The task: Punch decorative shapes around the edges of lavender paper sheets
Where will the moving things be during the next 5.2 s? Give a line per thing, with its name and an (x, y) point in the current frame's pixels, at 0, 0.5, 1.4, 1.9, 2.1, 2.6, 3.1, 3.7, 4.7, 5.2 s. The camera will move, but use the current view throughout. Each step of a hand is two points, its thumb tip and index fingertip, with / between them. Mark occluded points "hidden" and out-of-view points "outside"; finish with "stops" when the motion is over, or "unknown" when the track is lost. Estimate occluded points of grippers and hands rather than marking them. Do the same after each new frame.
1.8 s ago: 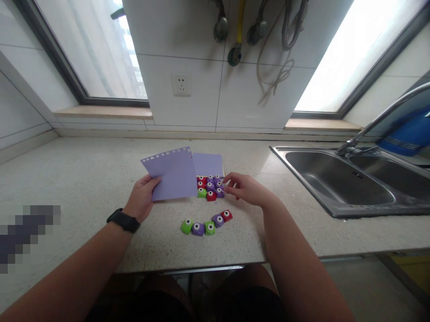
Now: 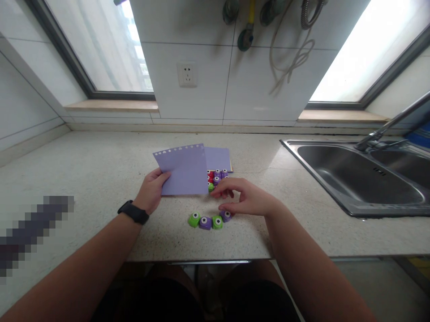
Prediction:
lavender paper sheet with punched edge: (183, 171) (183, 171) (183, 172) (185, 172) (184, 173) (184, 172) (186, 175) (189, 180) stops
green craft punch: (217, 222) (217, 214) (227, 172) (230, 171) (220, 178) (220, 177) (223, 172) (219, 174) (219, 175) (221, 172)
left hand: (173, 172)/(174, 168) (174, 172)/(174, 167) (173, 173)/(174, 168) (174, 173)/(175, 169) (173, 173)/(174, 169) (174, 173)/(175, 168) (175, 174)/(175, 170) (177, 176)/(178, 173) stops
right hand: (219, 210)/(212, 197) (217, 223)/(217, 213) (231, 168)/(226, 166) (225, 177)/(226, 167) (219, 185)/(214, 179) (219, 184)/(213, 179) (216, 182)/(221, 169) (214, 181)/(218, 172) (213, 183)/(216, 173) (215, 177)/(219, 170)

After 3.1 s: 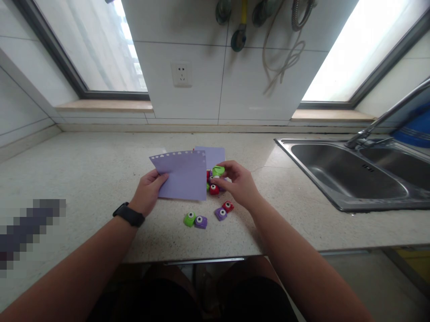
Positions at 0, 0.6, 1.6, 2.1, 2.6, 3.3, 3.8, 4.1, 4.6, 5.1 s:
lavender paper sheet with punched edge: (181, 175) (185, 180) (187, 180) (188, 179) (189, 178) (190, 179) (192, 181) (191, 181) (189, 181) (187, 183)
left hand: (170, 175)/(171, 170) (172, 176)/(174, 174) (173, 176)/(175, 173) (174, 177)/(177, 174) (177, 179)/(179, 175) (177, 180)/(180, 176) (178, 181)/(180, 177) (177, 181)/(180, 177) (175, 180)/(177, 178) (174, 179)/(177, 180)
right hand: (211, 182)/(217, 169) (209, 181)/(214, 171) (208, 182)/(211, 172) (211, 176)/(214, 170) (214, 169)/(214, 170) (216, 166)/(218, 175) (212, 172)/(215, 173) (215, 169)/(216, 177) (217, 165)/(217, 181) (216, 165)/(216, 182)

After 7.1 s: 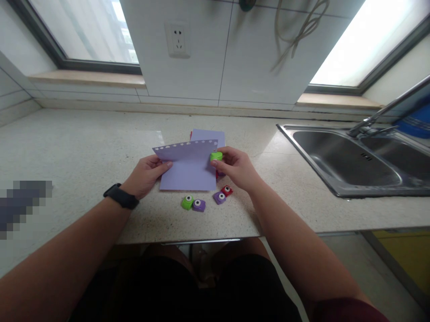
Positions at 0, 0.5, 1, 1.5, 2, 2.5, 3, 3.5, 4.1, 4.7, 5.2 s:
lavender paper sheet with punched edge: (187, 165) (188, 166) (188, 167) (188, 169) (189, 169) (186, 166) (180, 171) (185, 169) (185, 166) (185, 162) (183, 158)
green craft punch: (216, 157) (217, 157) (217, 160) (218, 160) (219, 162) (219, 169) (213, 178) (212, 179) (215, 172) (227, 157) (228, 150)
right hand: (211, 164)/(212, 156) (211, 163)/(212, 155) (211, 165)/(212, 159) (211, 166)/(214, 161) (210, 168)/(216, 163) (210, 176)/(214, 169) (206, 186)/(208, 178) (206, 185)/(208, 177) (207, 180)/(212, 169) (218, 165)/(223, 154) (221, 156)/(230, 143)

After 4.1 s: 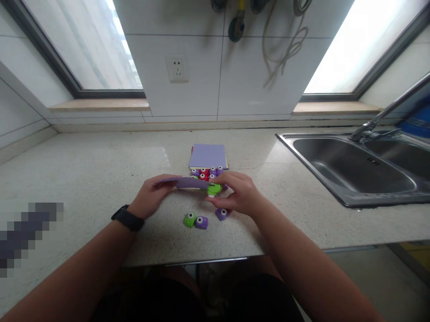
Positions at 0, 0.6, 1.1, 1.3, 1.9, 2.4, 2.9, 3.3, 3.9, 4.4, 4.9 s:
lavender paper sheet with punched edge: (187, 182) (186, 178) (184, 175) (184, 175) (182, 174) stops
green craft punch: (214, 190) (225, 174) (226, 167) (226, 165) (224, 165) (226, 170) (228, 172) (229, 180) (227, 184) (221, 187) (221, 187)
purple craft punch: hidden hidden (222, 185) (222, 185) (222, 185) (222, 185) (222, 185) (222, 185) (218, 186) (210, 188) (209, 188)
red craft punch: hidden (214, 188) (214, 188) (214, 188) (214, 188) (214, 188) (214, 188) (214, 188) (210, 191) (203, 198) (202, 200)
left hand: (176, 184)/(181, 178) (174, 178)/(176, 176) (172, 176)/(174, 170) (172, 175)/(174, 170) (171, 175)/(173, 169) (171, 175)/(173, 169) (171, 175)/(172, 169) stops
right hand: (207, 198)/(211, 186) (217, 182)/(221, 171) (220, 172)/(228, 159) (221, 171)/(233, 161) (226, 166)/(223, 159) (227, 163)/(227, 170) (227, 163)/(235, 179) (228, 174)/(235, 186) (223, 181)/(228, 184) (221, 182)/(223, 176) (223, 176)/(224, 171)

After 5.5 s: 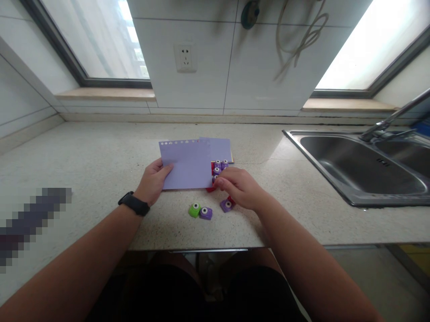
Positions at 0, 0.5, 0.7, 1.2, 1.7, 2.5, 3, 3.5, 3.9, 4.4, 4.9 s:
lavender paper sheet with punched edge: (187, 165) (186, 165) (186, 164) (186, 165) (187, 166) (189, 168) (190, 169) (191, 170) stops
purple craft punch: (206, 213) (206, 213) (206, 213) (209, 202) (226, 162) (227, 164) (222, 166) (220, 169) stops
right hand: (214, 180)/(215, 191) (210, 215)/(213, 201) (209, 225)/(210, 205) (214, 208)/(211, 201) (226, 169)/(229, 159) (224, 166)/(224, 156) (221, 166)/(221, 162) (218, 168)/(219, 164) (217, 171)/(218, 165) stops

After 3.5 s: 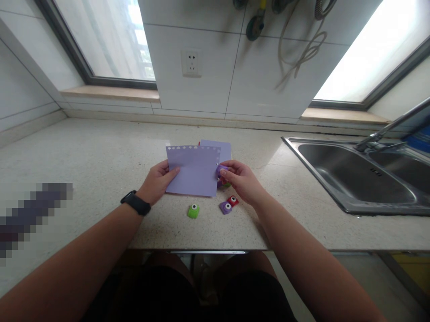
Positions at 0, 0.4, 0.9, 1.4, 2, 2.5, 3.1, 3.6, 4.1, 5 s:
right hand: (220, 171)/(220, 167) (219, 173)/(220, 167) (218, 175)/(219, 168) (218, 176)/(219, 167) (218, 177)/(218, 168) stops

